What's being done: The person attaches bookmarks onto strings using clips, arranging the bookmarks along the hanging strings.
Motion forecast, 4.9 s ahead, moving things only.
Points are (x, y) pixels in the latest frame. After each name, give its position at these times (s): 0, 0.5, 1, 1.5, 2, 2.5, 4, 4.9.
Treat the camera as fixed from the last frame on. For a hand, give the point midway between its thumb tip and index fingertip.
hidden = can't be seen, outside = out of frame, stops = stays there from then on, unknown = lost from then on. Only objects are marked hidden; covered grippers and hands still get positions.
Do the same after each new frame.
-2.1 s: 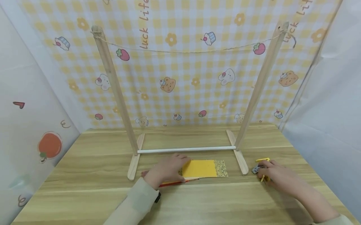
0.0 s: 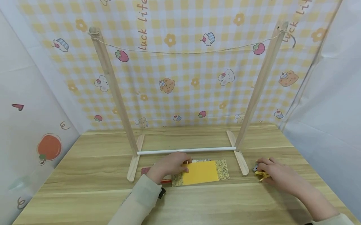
yellow bookmark with patterned ends: (200, 173) (200, 173) (199, 171) (195, 168) (187, 163) (180, 157) (159, 131) (140, 113)
yellow plastic clip: (262, 175) (259, 170) (256, 164) (251, 161) (241, 154) (230, 147) (204, 111) (178, 89)
left hand: (188, 170) (187, 169) (188, 169) (182, 166) (173, 164) (164, 159) (140, 140) (123, 126)
right hand: (260, 181) (255, 174) (251, 166) (245, 161) (236, 156) (226, 148) (199, 112) (171, 88)

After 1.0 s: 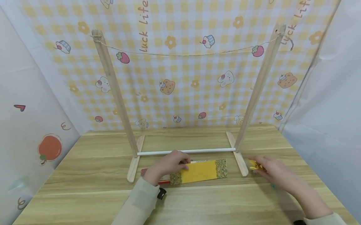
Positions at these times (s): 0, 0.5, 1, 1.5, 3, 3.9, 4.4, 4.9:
yellow bookmark with patterned ends: (199, 172) (194, 168) (187, 163) (181, 158) (159, 132) (141, 114) (134, 103) (127, 92)
yellow plastic clip: (256, 165) (250, 161) (241, 155) (230, 148) (204, 112) (178, 91) (162, 73) (146, 57)
left hand: (188, 169) (182, 166) (173, 164) (164, 160) (140, 140) (124, 126) (119, 116) (117, 109)
right hand: (250, 166) (245, 162) (236, 156) (226, 149) (199, 113) (172, 89) (155, 71) (140, 51)

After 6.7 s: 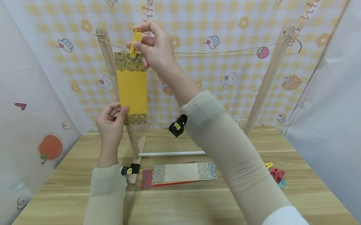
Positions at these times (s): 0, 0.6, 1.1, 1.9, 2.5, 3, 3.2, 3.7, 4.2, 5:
yellow bookmark with patterned ends: (133, 90) (134, 93) (134, 98) stops
yellow plastic clip: (136, 44) (135, 53) (132, 61) stops
left hand: (123, 105) (125, 108) (126, 113) (129, 128) (132, 138) (139, 141) (144, 143) (153, 144) (163, 149) (178, 161)
right hand: (130, 36) (127, 44) (133, 51) (159, 60) (183, 79) (202, 96) (208, 100) (224, 117) (245, 127) (261, 143)

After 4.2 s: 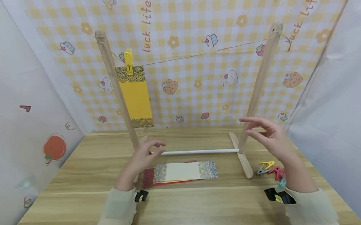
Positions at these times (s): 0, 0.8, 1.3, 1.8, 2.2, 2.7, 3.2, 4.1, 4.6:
gray plastic clip: (262, 171) (262, 171) (262, 171) (262, 171) (261, 171) (264, 172) (263, 174) (257, 164) (258, 161)
left hand: (163, 148) (178, 159) (179, 162) (180, 166) (179, 169) (178, 171) (175, 173) stops
right hand: (244, 126) (261, 141) (261, 152) (259, 167) (258, 172) (261, 177) (263, 178) (255, 166) (256, 162)

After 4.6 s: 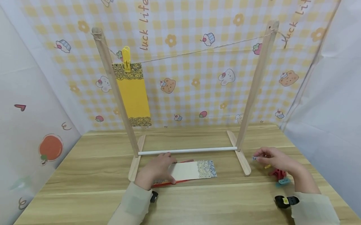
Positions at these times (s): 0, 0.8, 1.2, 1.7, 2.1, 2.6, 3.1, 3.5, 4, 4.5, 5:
cream bookmark with patterned ends: (182, 171) (183, 170) (182, 171) (182, 172) (183, 174) (184, 173) (185, 171) (184, 169) (179, 155) (169, 139) (166, 130)
gray plastic clip: (256, 159) (260, 154) (254, 154) (253, 150) (251, 149) (247, 148) (239, 148) (236, 148) (232, 146) (221, 137) (210, 122)
left hand: (174, 174) (176, 172) (175, 172) (174, 171) (175, 171) (175, 169) (176, 169) (175, 166) (167, 155) (154, 143) (150, 136)
right hand: (254, 159) (254, 157) (250, 155) (250, 149) (246, 146) (242, 145) (233, 147) (230, 147) (227, 145) (216, 135) (205, 120)

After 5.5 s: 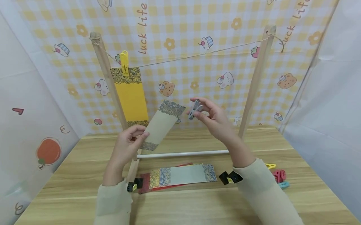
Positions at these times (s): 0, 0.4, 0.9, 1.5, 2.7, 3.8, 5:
cream bookmark with patterned ends: (161, 126) (158, 120) (154, 112) (151, 106) (150, 103) (149, 102) (154, 104)
gray plastic clip: (195, 109) (186, 99) (172, 82) (161, 66) (152, 59) (148, 64) (148, 68)
left hand: (145, 134) (144, 130) (141, 124) (140, 118) (140, 115) (141, 115) (144, 130)
right hand: (189, 106) (180, 97) (165, 80) (153, 62) (143, 53) (138, 60) (166, 85)

